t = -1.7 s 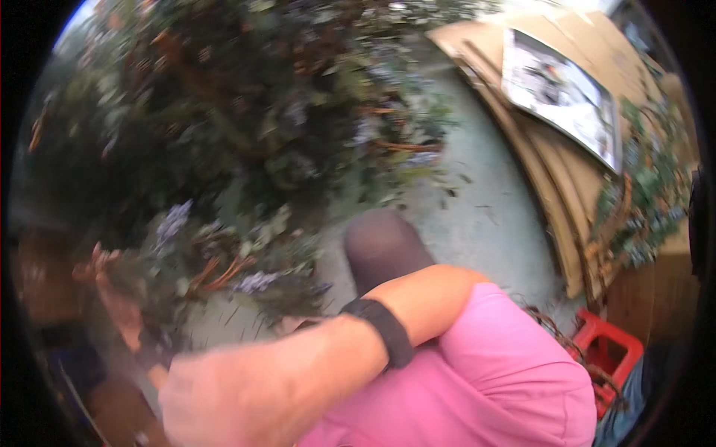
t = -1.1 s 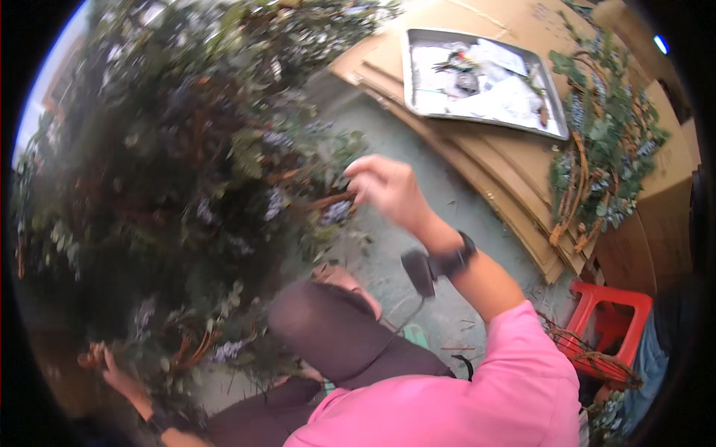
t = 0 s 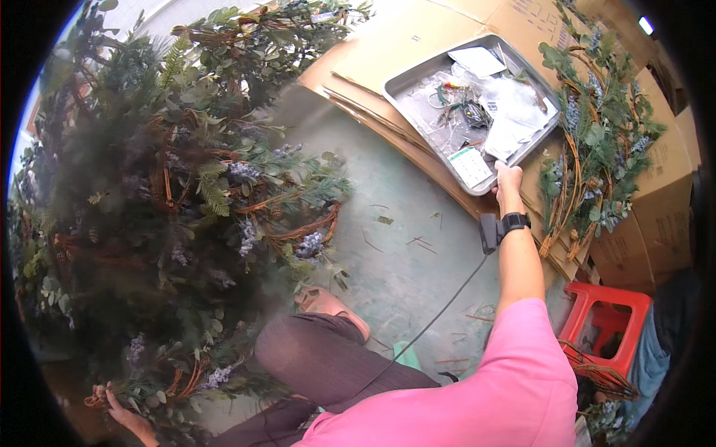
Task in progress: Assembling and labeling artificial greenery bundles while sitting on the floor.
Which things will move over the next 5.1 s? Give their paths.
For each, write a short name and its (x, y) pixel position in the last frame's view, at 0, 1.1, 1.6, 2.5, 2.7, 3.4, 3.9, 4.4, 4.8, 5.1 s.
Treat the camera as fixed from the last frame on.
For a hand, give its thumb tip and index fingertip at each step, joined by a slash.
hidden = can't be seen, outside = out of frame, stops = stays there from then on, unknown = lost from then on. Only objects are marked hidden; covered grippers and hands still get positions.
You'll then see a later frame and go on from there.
greenery swag with blue berries and twig loop: (179, 378) (182, 370) (183, 370) (183, 370) (181, 366) (183, 365) (179, 372) (167, 364) (154, 361) (154, 361)
black Christmas label tag: hidden hidden hidden (472, 106) (476, 108) (489, 116) (487, 121) (212, 318) (184, 399) (172, 395)
left hand: (105, 392)/(104, 383) (104, 382)/(99, 373) (110, 384)/(104, 374) (105, 379)/(99, 369) (100, 375)/(95, 365) (103, 375)/(98, 364) (112, 385)/(99, 366) (101, 372)/(92, 368) (181, 403)/(167, 394) (179, 397)/(182, 393)
right hand: (496, 163)/(497, 167) (489, 131)/(492, 134) (489, 138)/(490, 140) (471, 117)/(479, 116) (482, 115)/(482, 114) (497, 114)/(506, 125) (510, 108)/(503, 112) (210, 307)/(219, 305) (178, 387)/(187, 387) (175, 379)/(187, 384)

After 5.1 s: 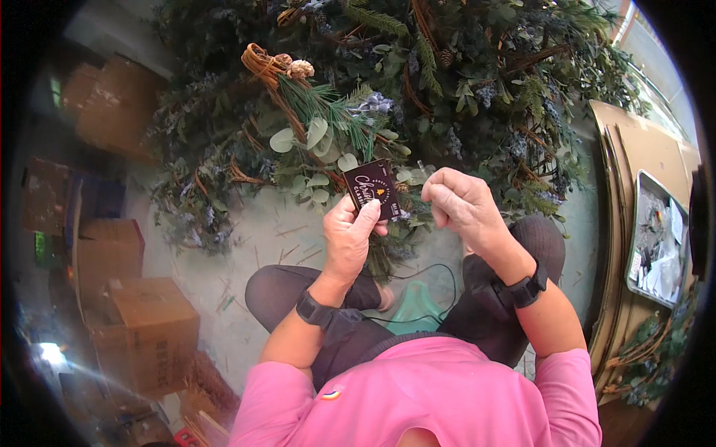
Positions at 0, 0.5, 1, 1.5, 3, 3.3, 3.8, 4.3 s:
black Christmas label tag: (371, 191) (377, 198) (393, 207) (381, 239) (355, 215) hidden hidden hidden
thin tag string: (423, 169) (400, 188) (406, 181) (385, 226) hidden hidden hidden hidden
left hand: (376, 201)/(383, 200) (375, 209)/(377, 208) (385, 221)/(381, 216) (378, 225)/(381, 223) (355, 222)/(353, 218) (344, 195)/(352, 179) (340, 199)/(346, 170) (330, 202)/(331, 173)
right hand: (433, 186)/(431, 202) (412, 204)/(414, 217) (413, 187)/(409, 193) (391, 220)/(392, 224) (375, 233)/(375, 243) (384, 200)/(382, 204) (400, 177)/(400, 180) (394, 182)/(397, 185)

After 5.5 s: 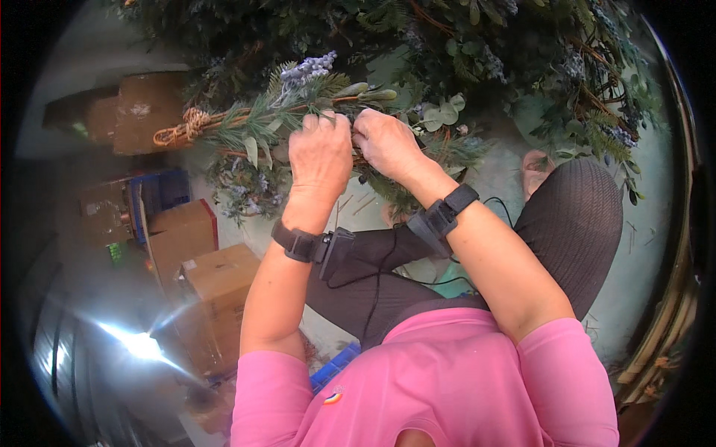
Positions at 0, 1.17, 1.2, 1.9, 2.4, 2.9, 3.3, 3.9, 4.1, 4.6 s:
black Christmas label tag: hidden (370, 172) (370, 172) (382, 167) (378, 164) hidden hidden hidden (373, 159) (368, 157)
left hand: (336, 135)/(338, 125) (362, 138)/(353, 143) (364, 138)/(356, 143) (362, 141)/(364, 137) (358, 140)/(357, 140) (358, 140)/(360, 137) (349, 134)/(347, 128) (353, 138)/(354, 129) (354, 139)/(354, 132) (351, 134)/(350, 128)
right hand: (357, 137)/(361, 135) (367, 136)/(364, 133) (366, 136)/(363, 134) (366, 132)/(370, 138) (383, 136)/(379, 130) (368, 132)/(366, 135) (372, 129)/(368, 132) (368, 129)/(365, 133) stops

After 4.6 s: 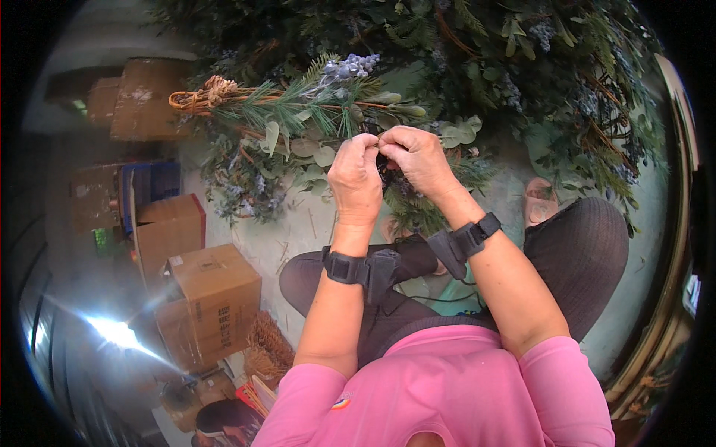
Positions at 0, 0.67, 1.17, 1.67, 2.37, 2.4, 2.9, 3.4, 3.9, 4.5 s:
greenery swag with blue berries and twig loop: (341, 123) (341, 122) (340, 123) (341, 125) (342, 122) (343, 121) (358, 120) (340, 139) (344, 177) (330, 181)
black Christmas label tag: (386, 171) (381, 175) (384, 179) (385, 183) (390, 180) (391, 179) (408, 156) (404, 168) (398, 187) (372, 187)
left hand: (371, 146)/(371, 140) (372, 146)/(371, 145) (373, 147)/(371, 146) (372, 148)/(371, 147) (375, 142)/(373, 143) (375, 143)/(374, 144) (240, 143)/(212, 131) (212, 100)/(218, 84) (295, 135)/(227, 126) (257, 140)/(209, 137)
right hand: (385, 147)/(384, 147) (385, 148)/(385, 148) (385, 149)/(383, 151) (382, 148)/(381, 153) (384, 140)/(384, 144) (384, 140)/(384, 145) (422, 126)/(424, 129) (346, 179)/(346, 165) (362, 108)/(361, 103) (272, 30)/(280, 19)

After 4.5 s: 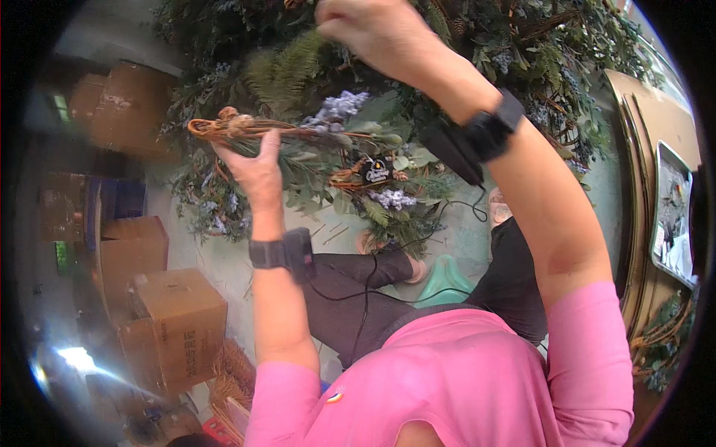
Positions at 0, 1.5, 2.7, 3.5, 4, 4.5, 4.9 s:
greenery swag with blue berries and twig loop: (341, 165) (318, 155) (331, 186) (330, 196) (337, 196) (345, 201) (345, 200)
black Christmas label tag: (377, 171) hidden (319, 185) (331, 206) hidden hidden hidden
left hand: (272, 130)/(226, 121) (254, 114)/(226, 116) (218, 184)/(215, 183) (223, 196)/(225, 192) (232, 217)/(233, 208) (236, 210)/(227, 197) (240, 236)/(226, 194)
right hand: (328, 32)/(332, 26) (360, 153)/(365, 152) (442, 183)/(438, 180) (438, 148)/(447, 148) (399, 154)/(406, 152) (445, 122)/(444, 127) (412, 158)/(402, 150)

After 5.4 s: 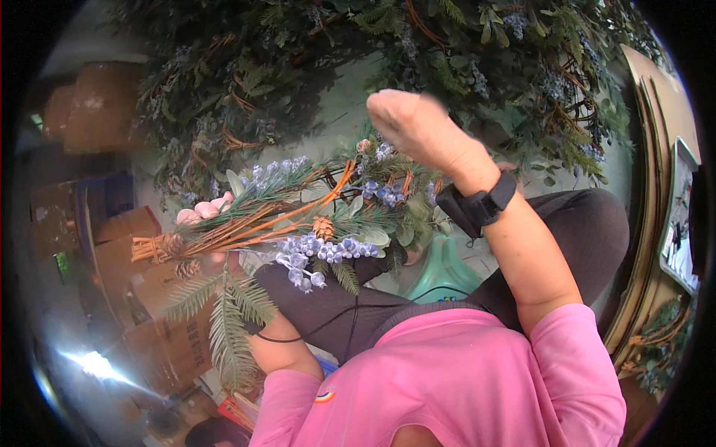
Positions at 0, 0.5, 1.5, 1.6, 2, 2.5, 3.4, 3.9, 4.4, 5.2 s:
greenery swag with blue berries and twig loop: (313, 212) (318, 212) (324, 202) (326, 208) (331, 221) (324, 222) (310, 219) (312, 218) (288, 230) (362, 225)
left hand: (225, 265)/(196, 222) (235, 262)/(206, 221) (127, 231)/(134, 205) (152, 238)/(143, 222) (163, 272)/(156, 264) (135, 299)/(132, 298) (160, 298)/(153, 300) (160, 287)/(149, 270) (162, 294)/(170, 263) (253, 379)/(246, 346)
right hand: (383, 122)/(383, 116) (358, 145)/(357, 143) (396, 172)/(383, 150) (397, 170)/(383, 157) (445, 137)/(444, 141) (446, 81)/(452, 74) (412, 146)/(413, 142) (429, 115)/(432, 115) (386, 163)/(377, 158) (425, 115)/(425, 118)

